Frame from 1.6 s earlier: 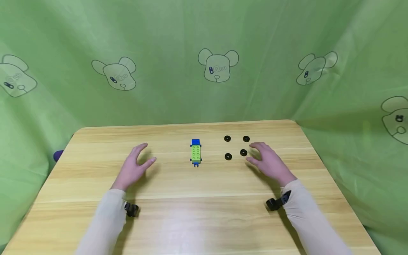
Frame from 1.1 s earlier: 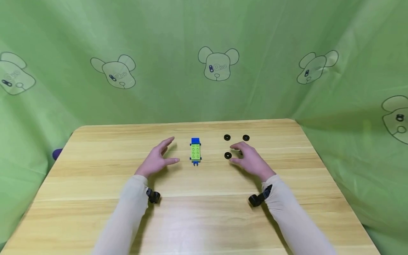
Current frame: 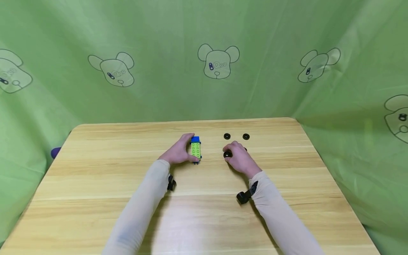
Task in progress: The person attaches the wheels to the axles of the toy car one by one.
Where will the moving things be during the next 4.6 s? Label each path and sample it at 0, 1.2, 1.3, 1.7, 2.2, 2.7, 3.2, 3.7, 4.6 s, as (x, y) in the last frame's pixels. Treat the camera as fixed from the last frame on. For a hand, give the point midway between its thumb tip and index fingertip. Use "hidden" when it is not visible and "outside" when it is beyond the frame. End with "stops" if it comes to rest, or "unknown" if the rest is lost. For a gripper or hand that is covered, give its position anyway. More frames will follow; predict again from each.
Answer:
black toy wheel: (228, 154) (225, 149) (224, 148) (222, 148) (215, 151) (209, 156) (206, 158) (204, 160) (203, 162)
right hand: (234, 154) (232, 149) (232, 148) (229, 147) (223, 152) (218, 157) (215, 159) (212, 161) (211, 162)

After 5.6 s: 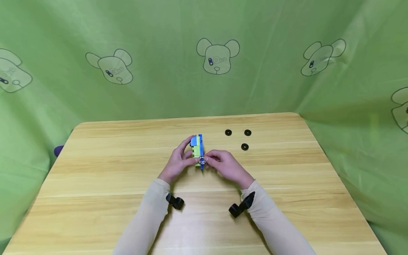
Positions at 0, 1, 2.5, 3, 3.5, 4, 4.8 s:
black toy wheel: (245, 147) (245, 147) (245, 147) (245, 147) (245, 147) (244, 147) (237, 145)
right hand: (214, 158) (214, 158) (248, 144) (252, 146) (252, 147) (251, 146) (244, 146)

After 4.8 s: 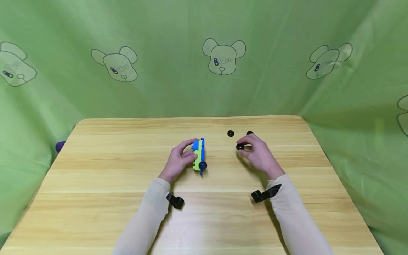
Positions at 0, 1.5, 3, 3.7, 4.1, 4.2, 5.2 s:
green and blue toy car: (199, 155) (202, 157) stops
black toy wheel: (203, 166) (206, 168) stops
black toy wheel: (240, 147) (222, 148) (212, 149) (211, 150) (209, 150) stops
left hand: (207, 147) (211, 150) (214, 152) (215, 152) (215, 148) stops
right hand: (247, 147) (230, 149) (219, 150) (218, 151) (217, 151) (216, 151) (220, 147)

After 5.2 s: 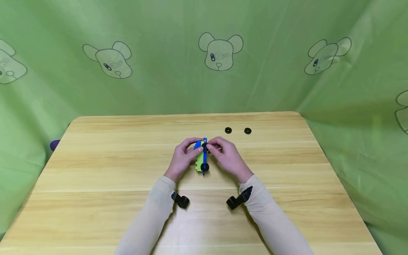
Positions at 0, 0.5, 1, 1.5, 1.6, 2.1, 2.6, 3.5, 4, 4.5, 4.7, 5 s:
green and blue toy car: (201, 156) (201, 156) (201, 157) (201, 156) (201, 156) (199, 153) (197, 149) (197, 146) (198, 144) (197, 146) stops
black toy wheel: (205, 167) (204, 167) (204, 168) (204, 168) (204, 167) (204, 163) (203, 159) (205, 152) (207, 147) (207, 146) (208, 146) (208, 141)
black toy wheel: (205, 147) (205, 147) (205, 148) (205, 147) (205, 147) (202, 143) (200, 139) (196, 134) (198, 131) (196, 134) (197, 136) (199, 140)
left hand: (212, 143) (212, 144) (213, 145) (213, 144) (212, 144) (207, 143) (204, 140) (202, 138) (201, 136) (203, 140) (205, 144) (208, 146)
right hand: (217, 145) (216, 146) (217, 147) (217, 145) (216, 145) (217, 144) (213, 148) (211, 153) (215, 148) (215, 148) (217, 147) (220, 143)

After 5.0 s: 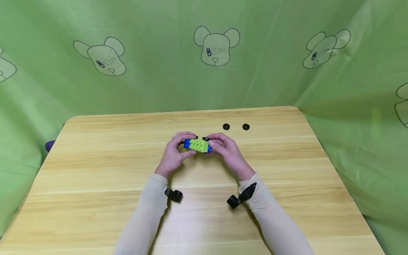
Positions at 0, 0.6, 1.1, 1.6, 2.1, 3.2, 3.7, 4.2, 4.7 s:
black toy wheel: (196, 137) hidden hidden (205, 154) (207, 157) (205, 158) stops
right hand: (217, 140) (219, 139) (220, 139) (218, 141) (217, 142) (235, 133) (236, 126) stops

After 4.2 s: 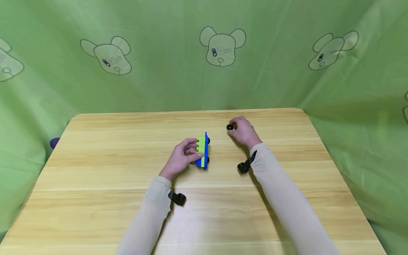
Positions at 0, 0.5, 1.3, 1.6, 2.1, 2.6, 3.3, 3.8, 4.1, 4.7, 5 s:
black toy wheel: (229, 127) (230, 127) (230, 128) (231, 130) (232, 132) (229, 134) (220, 139) (213, 142) (210, 144) stops
right hand: (238, 127) (238, 127) (239, 128) (239, 130) (240, 132) (237, 134) (229, 139) (221, 142) (218, 144) stops

